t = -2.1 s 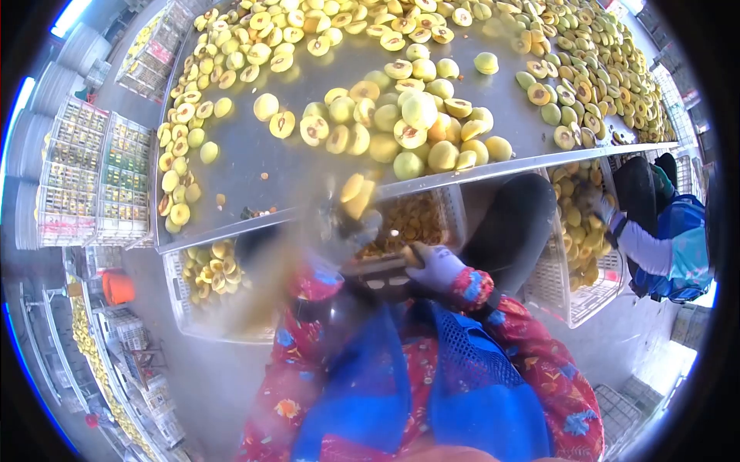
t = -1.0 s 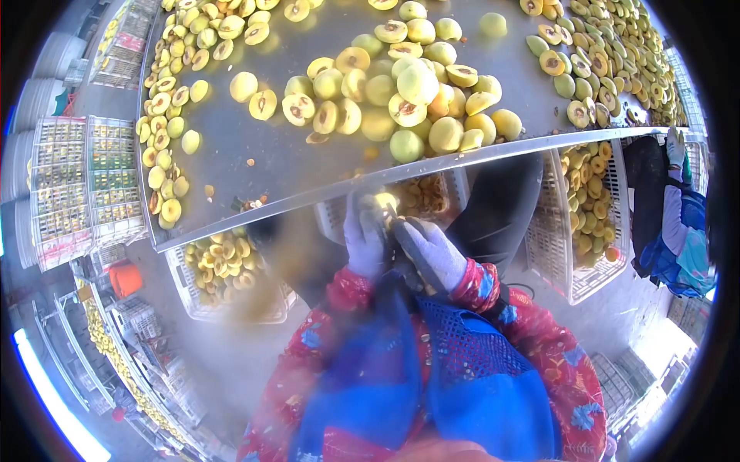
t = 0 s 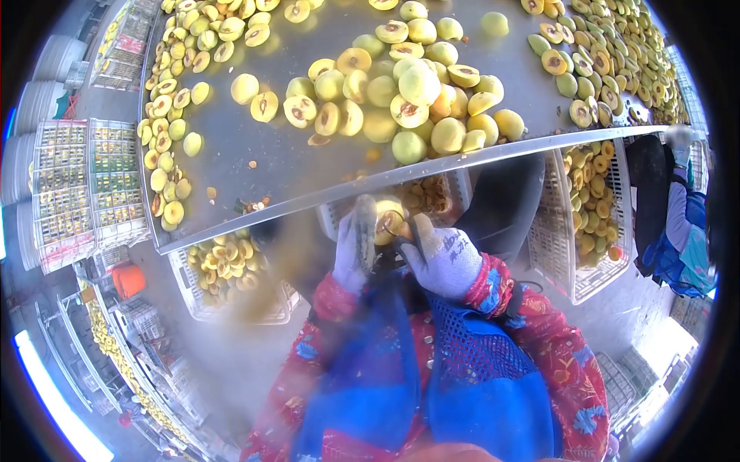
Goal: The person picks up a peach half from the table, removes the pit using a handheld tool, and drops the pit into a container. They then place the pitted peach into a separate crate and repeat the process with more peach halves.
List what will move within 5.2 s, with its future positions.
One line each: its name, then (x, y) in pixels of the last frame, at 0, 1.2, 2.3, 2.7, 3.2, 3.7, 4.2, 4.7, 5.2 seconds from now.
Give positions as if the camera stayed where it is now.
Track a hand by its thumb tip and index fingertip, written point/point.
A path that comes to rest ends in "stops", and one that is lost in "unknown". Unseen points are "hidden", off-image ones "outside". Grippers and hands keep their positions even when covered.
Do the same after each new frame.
wooden-handled pitting tool: (401, 229) (406, 248) (387, 208) (390, 215) (412, 252) (430, 239) (414, 228) (398, 220) (380, 217)
yellow peach half: (299, 111) (299, 111) (339, 176) (372, 199) (395, 203) (340, 206) hidden hidden hidden
yellow peach half: (265, 106) (265, 106) (265, 106) (265, 106) (265, 106) (265, 106) (265, 106) (313, 146) (365, 207)
left hand: (400, 227)/(391, 205) (366, 200)/(391, 205) (329, 192)/(328, 171) (366, 208)/(351, 182) (377, 203)/(380, 188) (347, 206)/(329, 188) (222, 205)/(201, 199) (314, 147)/(311, 134) (336, 192)/(351, 183)
right hand: (405, 247)/(414, 231) (411, 229)/(409, 262) (392, 235)/(391, 208) (387, 237)/(394, 221) (400, 222)/(394, 249) (426, 218)/(416, 250) (417, 245)/(415, 231) (403, 240)/(405, 224) (381, 239)/(390, 228)

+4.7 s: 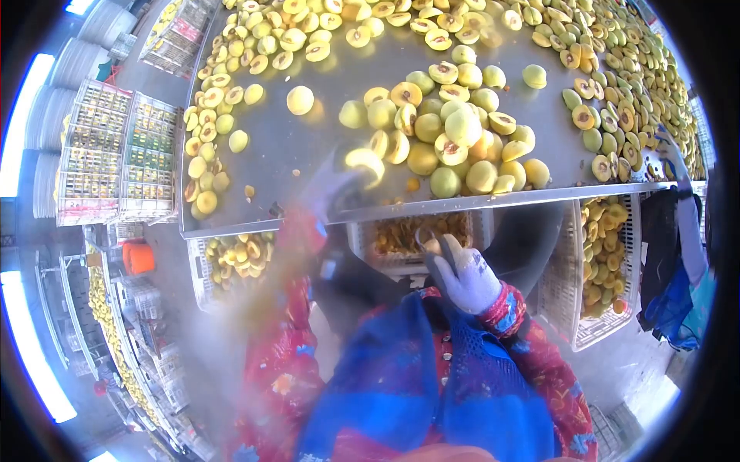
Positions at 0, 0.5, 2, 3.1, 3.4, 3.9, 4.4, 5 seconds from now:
wooden-handled pitting tool: (431, 245) (416, 240) (432, 251) (453, 274) (456, 271) (429, 236) (435, 258) (445, 268)
yellow peach half: (365, 166) (405, 228) (426, 230) hidden hidden hidden hidden hidden
yellow peach half: (378, 144) (378, 144) (378, 144) (378, 144) (380, 144) (409, 222) (419, 228) (418, 231)
left hand: (365, 168)/(362, 155) (380, 211)/(392, 206) (415, 230)/(409, 208) (285, 222)/(274, 208) (382, 153)/(364, 129) (393, 207)/(402, 199) (406, 229)/(397, 210) (411, 234)/(395, 212)
right hand: (433, 263)/(436, 249) (414, 259)/(423, 251) (426, 258)/(424, 264) (450, 251)/(423, 266) (456, 250)/(434, 269) (434, 251)/(440, 237) (432, 266)/(426, 267) (454, 256)/(449, 267)

